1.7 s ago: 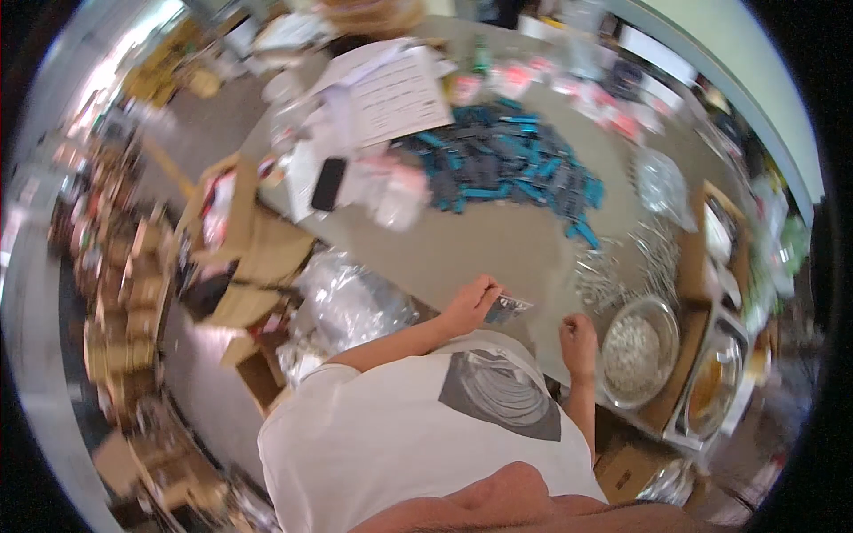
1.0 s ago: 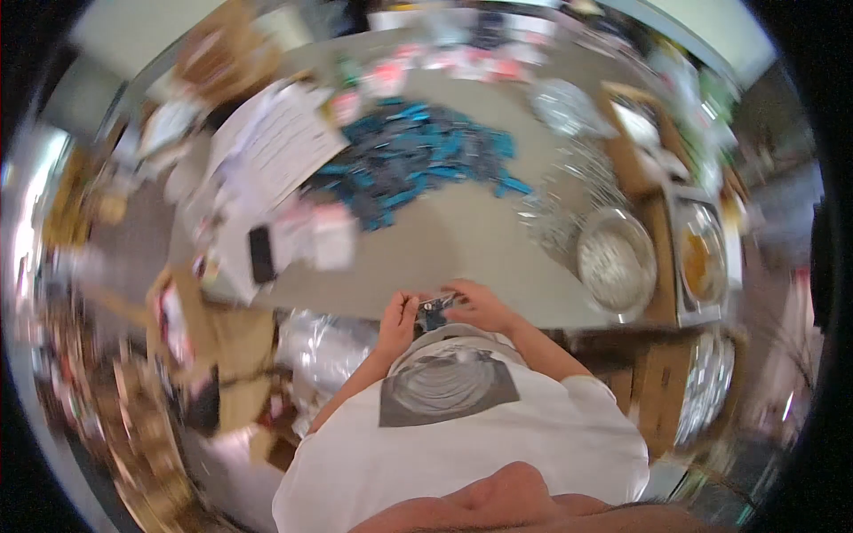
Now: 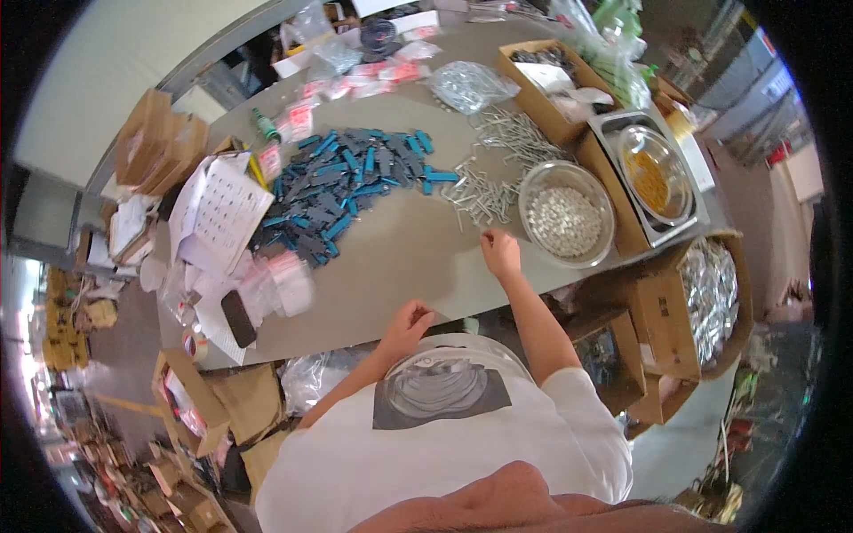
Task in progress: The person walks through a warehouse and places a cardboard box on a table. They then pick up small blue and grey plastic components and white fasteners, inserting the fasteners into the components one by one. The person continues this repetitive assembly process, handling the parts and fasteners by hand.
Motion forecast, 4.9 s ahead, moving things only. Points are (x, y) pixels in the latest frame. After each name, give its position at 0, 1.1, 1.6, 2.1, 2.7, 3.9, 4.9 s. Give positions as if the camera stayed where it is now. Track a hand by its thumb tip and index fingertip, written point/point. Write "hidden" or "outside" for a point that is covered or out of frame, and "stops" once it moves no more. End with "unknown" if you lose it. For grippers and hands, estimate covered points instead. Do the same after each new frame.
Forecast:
small silver metal part: (484, 235) (529, 242) (544, 259) (522, 262) (508, 262) (445, 284) (438, 298)
left hand: (431, 315)/(431, 314) (418, 299)/(417, 299) (411, 303)/(410, 301) (400, 311)/(399, 309) (402, 302)/(401, 300) (434, 294)/(441, 275) (434, 304)/(445, 284)
right hand: (483, 239)/(487, 237) (523, 258)/(535, 236) (541, 267)/(539, 247) (521, 270)/(523, 257) (509, 269)/(509, 258) (443, 301)/(450, 271) (442, 300)/(449, 277)

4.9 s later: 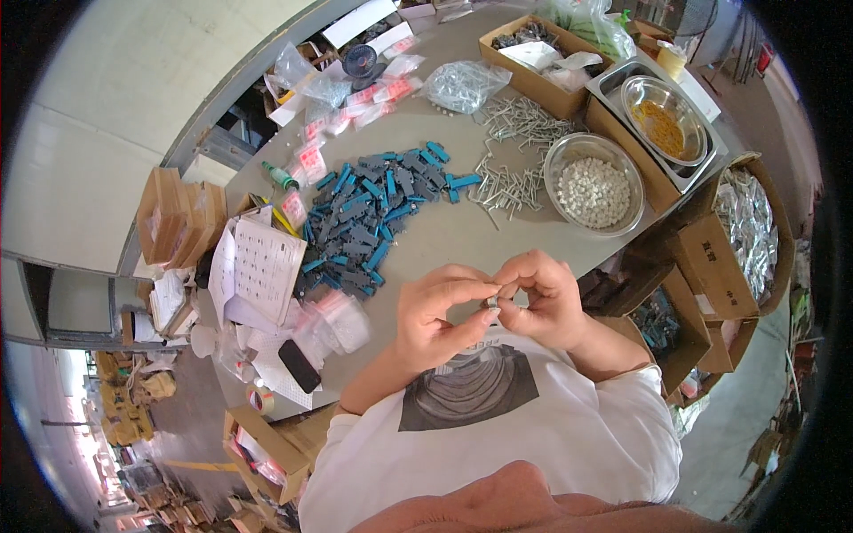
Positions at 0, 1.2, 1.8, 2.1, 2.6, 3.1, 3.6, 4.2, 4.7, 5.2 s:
small silver metal part: (492, 302) (503, 305) (503, 307) (504, 301) (496, 293) (472, 271) (459, 289) (408, 310) (402, 302) (401, 301)
left hand: (489, 310)/(495, 287) (493, 305)/(497, 288) (493, 307)/(498, 291) (493, 303)/(501, 288) (493, 294)/(489, 282) (459, 271)/(474, 257) (443, 287)/(453, 269) (391, 309)/(402, 308) (389, 305)/(399, 302) (388, 306)/(398, 297)
right hand: (496, 303)/(497, 279) (512, 315)/(506, 294) (513, 313)/(508, 301) (514, 308)/(511, 300) (506, 291)/(506, 294) (504, 281)/(500, 295) (497, 280)/(497, 293) (506, 281)/(509, 279) (509, 281)/(513, 282) (514, 283)/(519, 285)

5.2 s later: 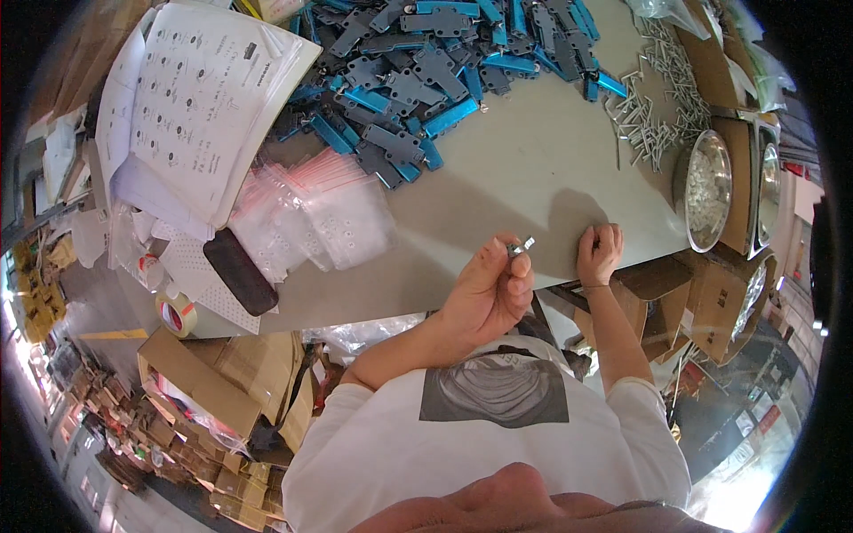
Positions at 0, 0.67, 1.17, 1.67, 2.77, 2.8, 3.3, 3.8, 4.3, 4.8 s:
small silver metal part: (520, 248) (580, 303) (583, 331) (536, 391) (565, 400) (573, 393) (587, 247) (600, 231) (727, 225) (750, 251)
left hand: (483, 242)/(515, 237) (559, 316)/(560, 299) (565, 349)/(566, 327) (540, 386)/(552, 384) (579, 382)/(581, 393) (585, 377)/(590, 387) (571, 254)/(574, 243) (593, 249)/(600, 214) (719, 244)/(731, 210) (745, 266)/(753, 234)
right hand: (590, 229)/(595, 235) (584, 222)/(589, 225) (582, 222)/(587, 224) (582, 220)/(587, 220) (577, 221)/(583, 219) (576, 221)/(582, 217) (574, 226)/(580, 223) (571, 228)/(577, 223) stops

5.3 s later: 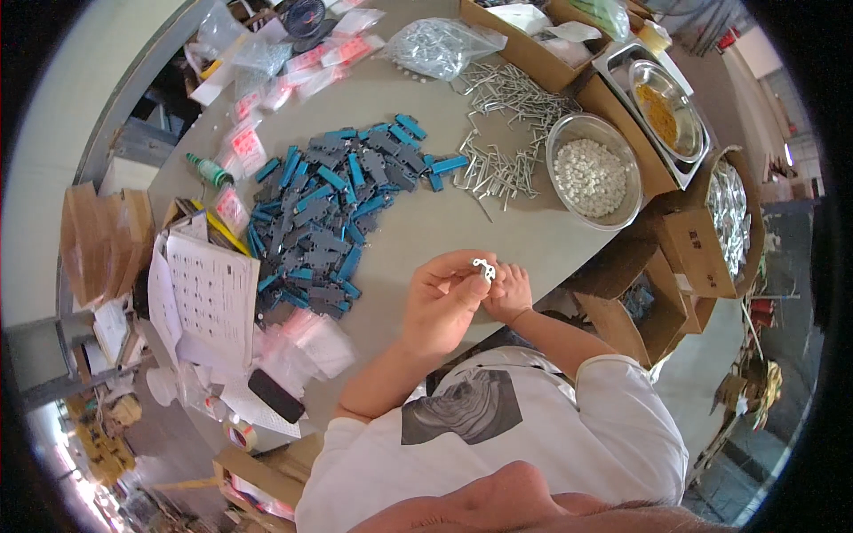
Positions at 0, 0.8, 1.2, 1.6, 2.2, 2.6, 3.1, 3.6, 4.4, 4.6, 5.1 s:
small silver metal part: (485, 269) (535, 329) (584, 374) (606, 384) (598, 386) (591, 378) (592, 367) (570, 325) (560, 313) (538, 313) (462, 230)
left hand: (476, 287)/(485, 256) (532, 333)/(533, 324) (581, 376)/(579, 374) (603, 385)/(605, 386) (595, 387)/(596, 388) (587, 380)/(587, 379) (590, 368)/(591, 365) (570, 331)/(566, 323) (560, 324)/(556, 317) (537, 325)/(533, 317) (456, 268)/(446, 261)
right hand: (487, 288)/(492, 280) (486, 293)/(484, 279) (486, 291)/(490, 289) (482, 291)/(484, 289) (482, 293)/(484, 290) (482, 294)/(485, 291) (482, 297)/(485, 295) (520, 286)/(513, 290) (566, 314)/(562, 310) (545, 313)/(543, 314) (467, 226)/(467, 226)

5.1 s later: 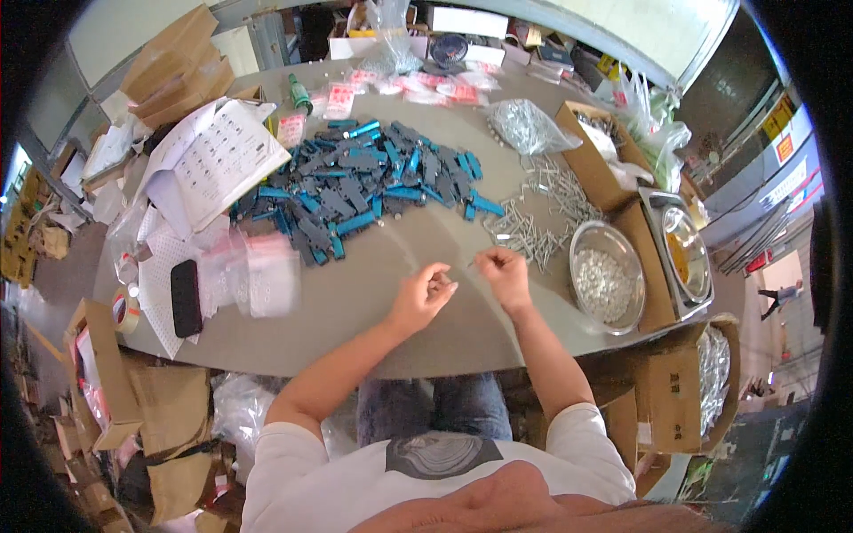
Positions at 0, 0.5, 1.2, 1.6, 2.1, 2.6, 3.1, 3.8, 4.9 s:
pile of blue and grey plastic components: (357, 179) (357, 179) (344, 184) (351, 195) (369, 197) (382, 216) (379, 223) stops
small clear zip bag: hidden hidden hidden hidden hidden hidden (285, 363) (408, 408) (428, 396)
left hand: (451, 286)/(445, 277) (434, 280)/(432, 271) (421, 267)/(405, 229) (408, 275)/(394, 234) (388, 204)/(365, 181) (369, 271)/(357, 247) (331, 378)/(315, 360) (414, 400)/(401, 401) (445, 413)/(432, 385)
right hand: (480, 259)/(479, 261) (501, 181)/(507, 178) (406, 222)/(422, 198) (430, 290)/(438, 269) (421, 317)/(434, 279) (418, 315)/(436, 276) (422, 314)/(438, 280) (439, 389)/(443, 375) (447, 363)/(445, 345)

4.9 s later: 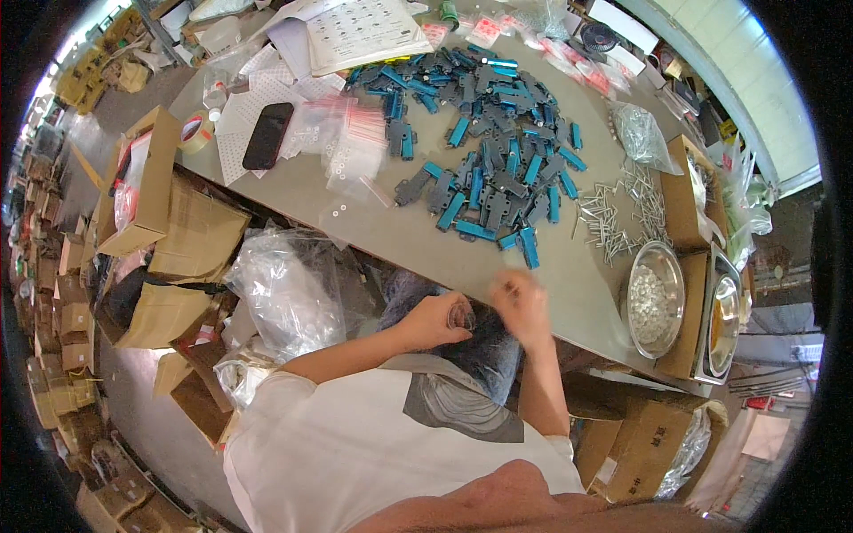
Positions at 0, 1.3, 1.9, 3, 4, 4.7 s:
small clear zip bag: (460, 317) (447, 317) (450, 327) (443, 308) (452, 340) (450, 354)
blue and grey plastic component: (529, 248) (451, 314) (459, 328) hidden hidden hidden
blue and grey plastic component: (509, 240) (516, 260) (512, 287) (442, 304) hidden hidden
blue and grey plastic component: (475, 231) (475, 231) (475, 231) (467, 230) (479, 293) (465, 330)
left hand: (468, 341)/(468, 309) (468, 318)/(478, 305) (472, 290)/(489, 314) (451, 323)/(463, 299) (465, 302)/(487, 320) (457, 294)/(483, 334)
right hand: (494, 292)/(500, 275) (523, 276)/(530, 248) (526, 301)/(532, 288) (466, 244)/(469, 225) (492, 277)/(491, 273) (477, 313)/(479, 307)

